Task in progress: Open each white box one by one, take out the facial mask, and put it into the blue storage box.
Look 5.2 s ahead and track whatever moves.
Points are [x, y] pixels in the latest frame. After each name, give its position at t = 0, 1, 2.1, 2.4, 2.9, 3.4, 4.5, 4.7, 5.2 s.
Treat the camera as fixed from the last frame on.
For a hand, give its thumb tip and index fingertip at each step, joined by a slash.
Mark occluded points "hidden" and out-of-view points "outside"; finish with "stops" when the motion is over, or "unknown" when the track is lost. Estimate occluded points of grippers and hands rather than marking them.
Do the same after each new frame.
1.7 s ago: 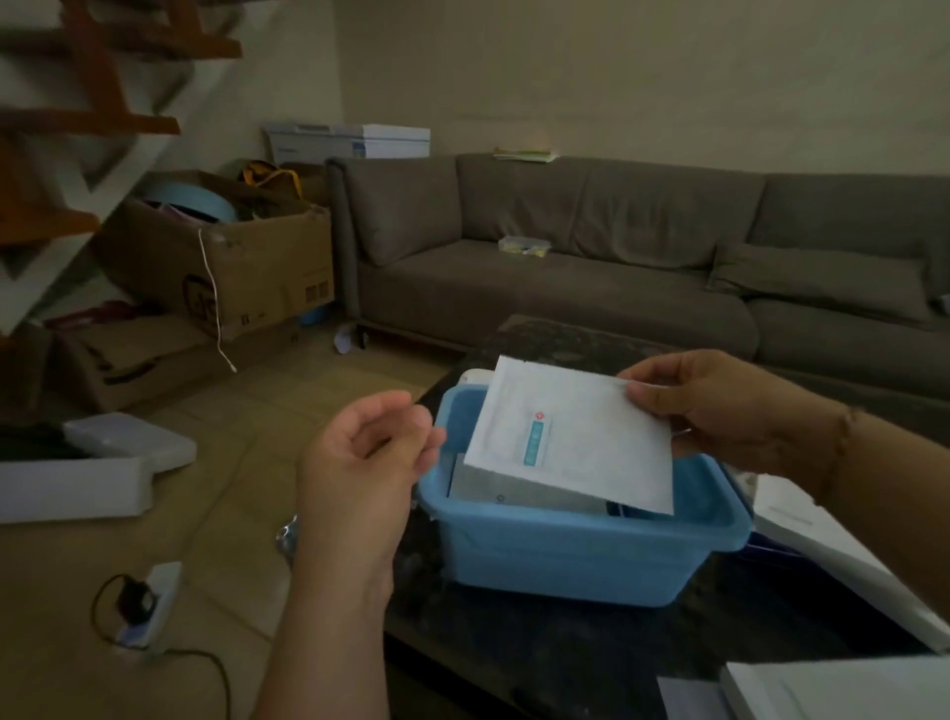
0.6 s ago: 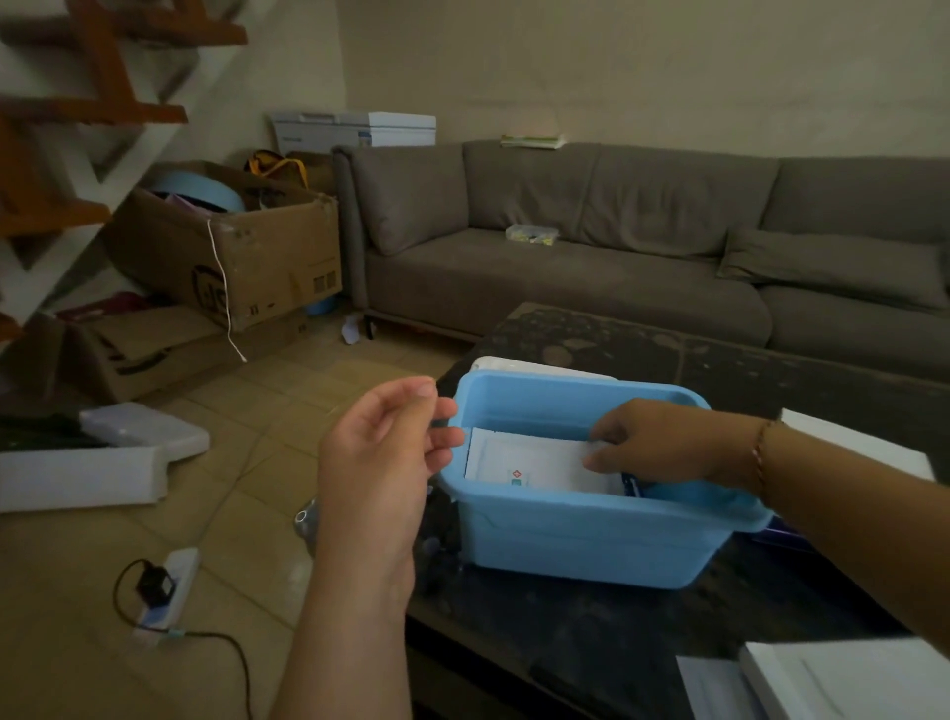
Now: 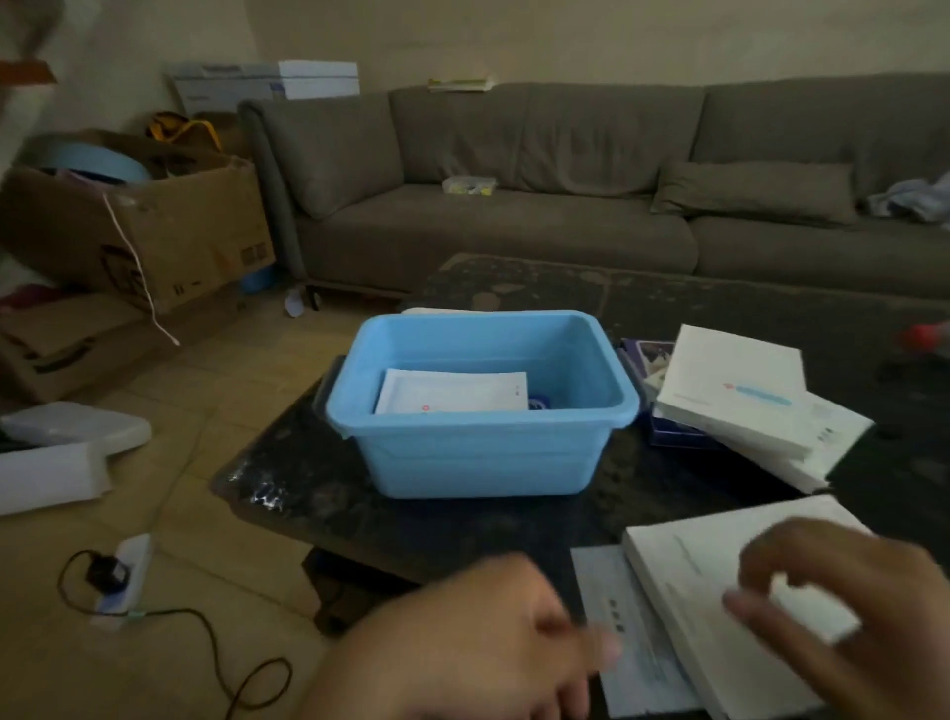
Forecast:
white facial mask sachet: [631, 631] [580, 568] [427, 411] [479, 324] [453, 383] [451, 390] [443, 395] stops
left hand: [641, 633]/[589, 689] [567, 573]/[574, 560] [296, 392]/[335, 405] [206, 402]/[242, 385] [218, 403]/[256, 385] [321, 398]/[318, 375] [355, 429]/[322, 389] [393, 455]/[324, 380] [406, 445]/[338, 389]
right hand: [716, 594]/[732, 595] [635, 688]/[580, 568] [498, 392]/[475, 372] [529, 315]/[513, 303] [479, 377]/[498, 374] [497, 382]/[508, 350] [441, 382]/[472, 391] [400, 397]/[439, 399] [389, 405]/[411, 409]

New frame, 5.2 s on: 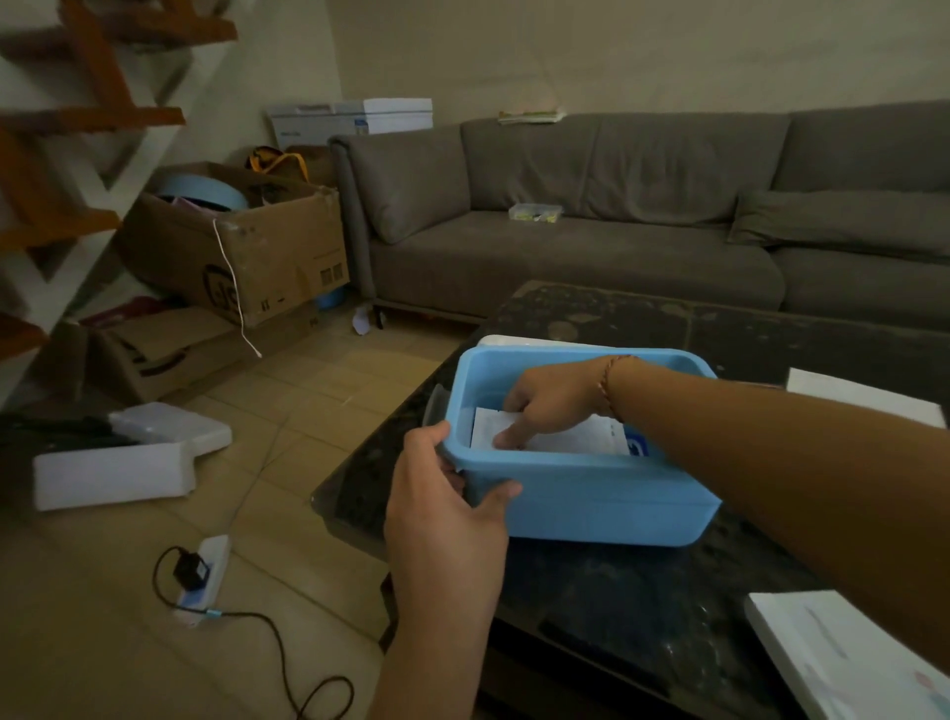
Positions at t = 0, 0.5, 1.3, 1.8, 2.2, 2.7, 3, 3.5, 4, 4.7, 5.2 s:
white facial mask sachet: [546, 436] [567, 431] [567, 431] [567, 431] [567, 431] [567, 431] [567, 431] [567, 431] hidden hidden hidden
white facial mask sachet: hidden hidden hidden hidden [928, 689] [717, 668] [674, 569] [603, 516] [587, 488] [554, 424] [537, 430]
white facial mask box: [846, 659] [846, 659] outside outside outside outside [887, 624] stops
left hand: [516, 483]/[455, 423] [716, 624]/[651, 626] outside outside [910, 709]/[925, 706] [667, 566]/[658, 569] [567, 461]/[596, 464] [451, 426]/[473, 447] [446, 438]/[482, 466] [402, 457]/[414, 480] [410, 456]/[424, 477]
right hand: [488, 438]/[505, 442] [931, 654]/outside outside outside outside outside outside/[733, 617] [677, 498]/[646, 492] [644, 437]/[616, 449] [597, 420]/[602, 429] [622, 434]/[595, 409]

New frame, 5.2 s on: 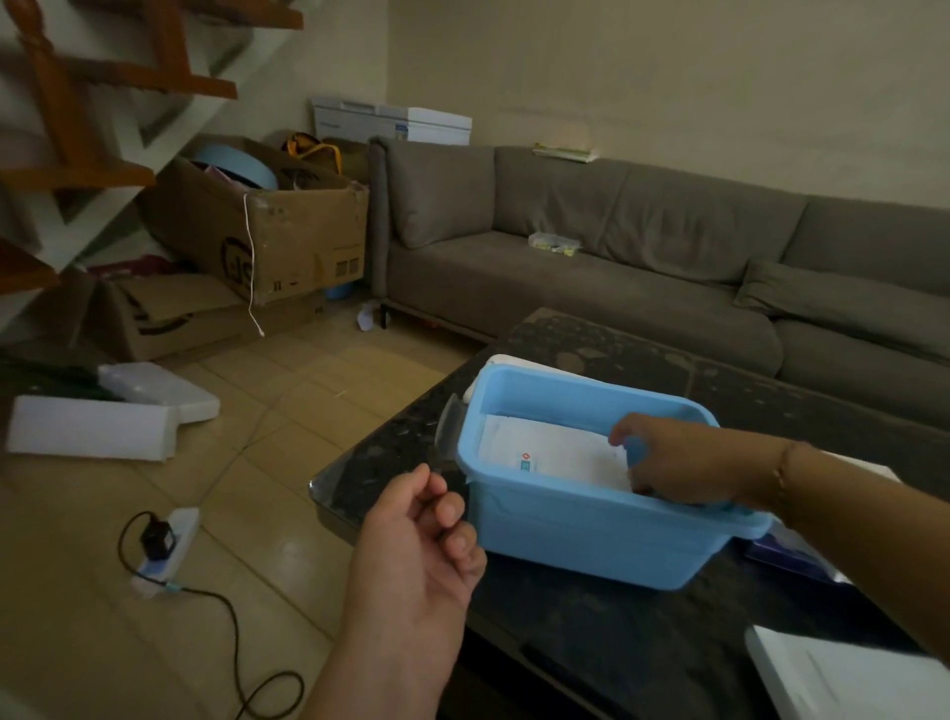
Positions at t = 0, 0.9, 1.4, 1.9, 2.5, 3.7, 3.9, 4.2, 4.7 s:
white facial mask sachet: hidden hidden hidden hidden outside [679, 456] [608, 407] [562, 439] [556, 449]
white facial mask box: [849, 680] [849, 680] outside outside outside [872, 689] stops
left hand: [432, 459]/[445, 481] outside outside outside outside [510, 421]/[510, 418] [411, 422]/[383, 397] [425, 436]/[368, 401] [442, 429]/[389, 397]
right hand: [627, 471]/[603, 443] outside outside outside outside [720, 458]/[686, 452] [642, 403]/[629, 402] [583, 434]/[574, 430] [624, 474]/[602, 419]

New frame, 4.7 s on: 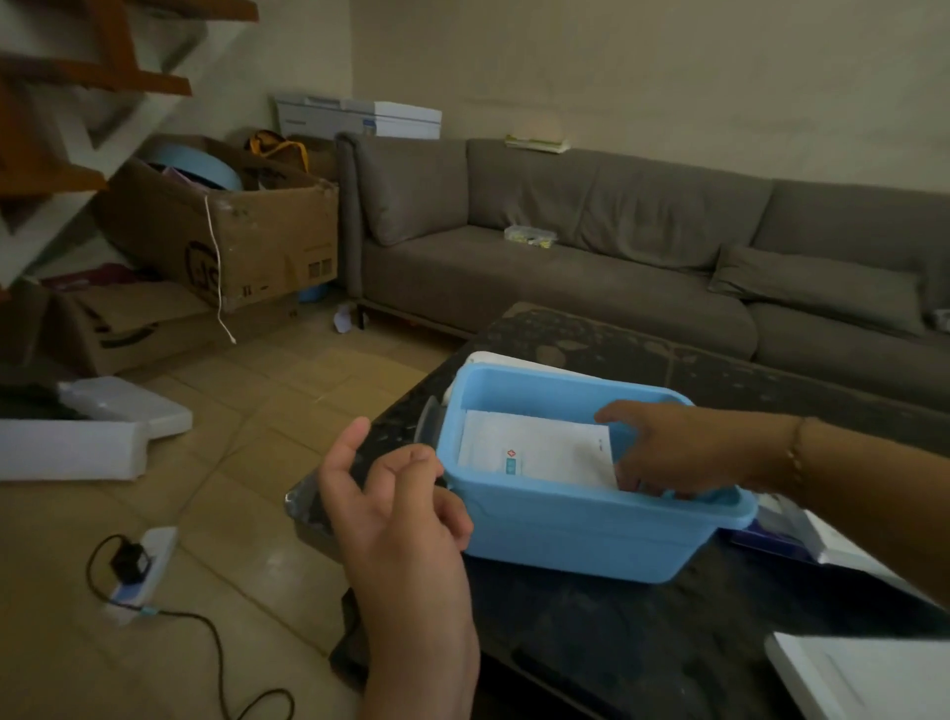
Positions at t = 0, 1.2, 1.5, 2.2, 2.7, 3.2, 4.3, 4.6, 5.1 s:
white facial mask sachet: hidden hidden hidden outside outside [870, 631] [557, 449] [581, 456] [581, 456]
white facial mask box: [868, 680] outside outside outside outside stops
left hand: [417, 437]/[357, 407] outside outside outside [912, 558]/[932, 568] [713, 463]/[746, 505] [410, 406]/[409, 389] [412, 409]/[417, 397] [661, 463]/[700, 458]
right hand: [608, 469]/[585, 413] outside outside outside outside [896, 653]/[863, 613] [592, 433]/[604, 410] [603, 451]/[588, 374] [783, 493]/[751, 459]

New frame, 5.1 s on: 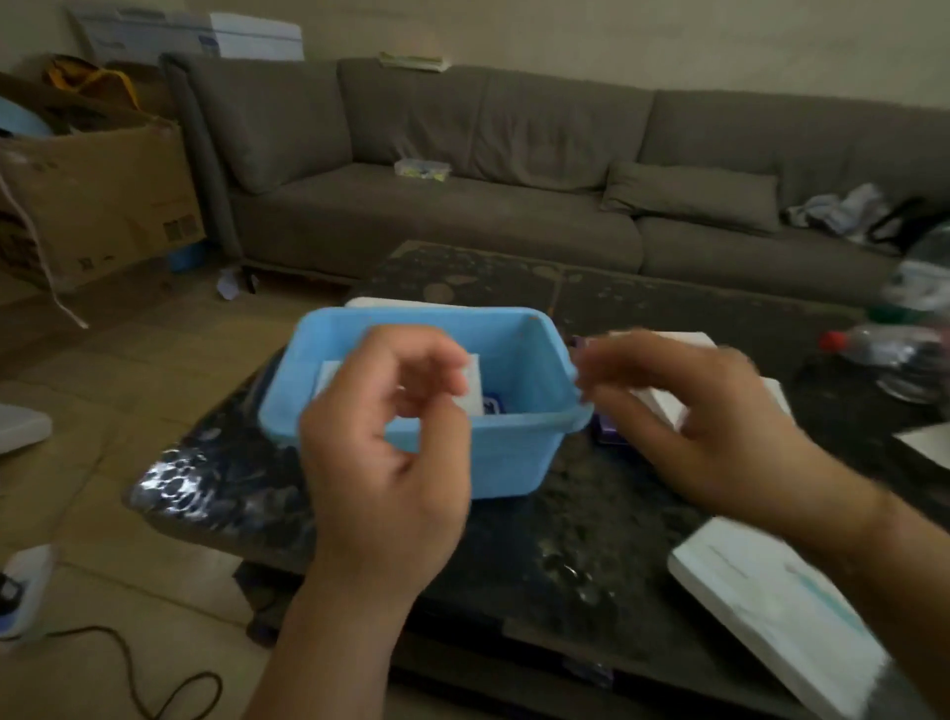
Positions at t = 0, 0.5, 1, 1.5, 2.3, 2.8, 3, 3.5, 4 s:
white facial mask box: [787, 616] [892, 578] outside outside [904, 504] [913, 510] [904, 510] [916, 501] [932, 481]
left hand: [451, 381]/[476, 368] [725, 567]/[749, 498] [771, 510]/[774, 469] [735, 519]/[762, 495] [745, 433]/[731, 400] [722, 443]/[735, 433] [724, 441]/[744, 440] [782, 461]/[761, 444] [781, 443]/[746, 429]
right hand: [587, 390]/[560, 362] [849, 704]/[837, 660] outside outside/[933, 522] [902, 488]/[887, 465] [940, 482]/[876, 464] [893, 466]/[878, 464] [892, 442]/[841, 460] [825, 521]/[813, 504]

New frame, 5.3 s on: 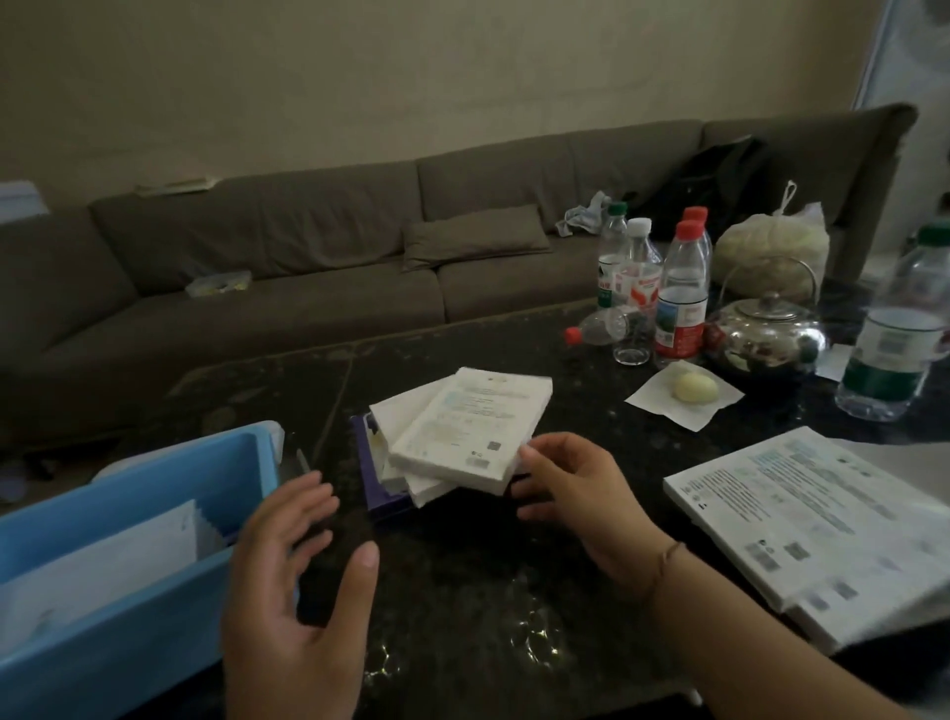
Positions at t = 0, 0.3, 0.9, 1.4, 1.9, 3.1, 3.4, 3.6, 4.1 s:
white facial mask box: [475, 428] [539, 404] stops
white facial mask box: [802, 508] [802, 508] [787, 508] [650, 532] [456, 566] [446, 575] [435, 574] [435, 574] [442, 571]
left hand: [383, 555]/[338, 475] [385, 558]/[370, 504] [510, 600]/[519, 583] unknown
right hand: [522, 451]/[519, 449] [531, 481]/[537, 459] [664, 559]/[651, 459] unknown

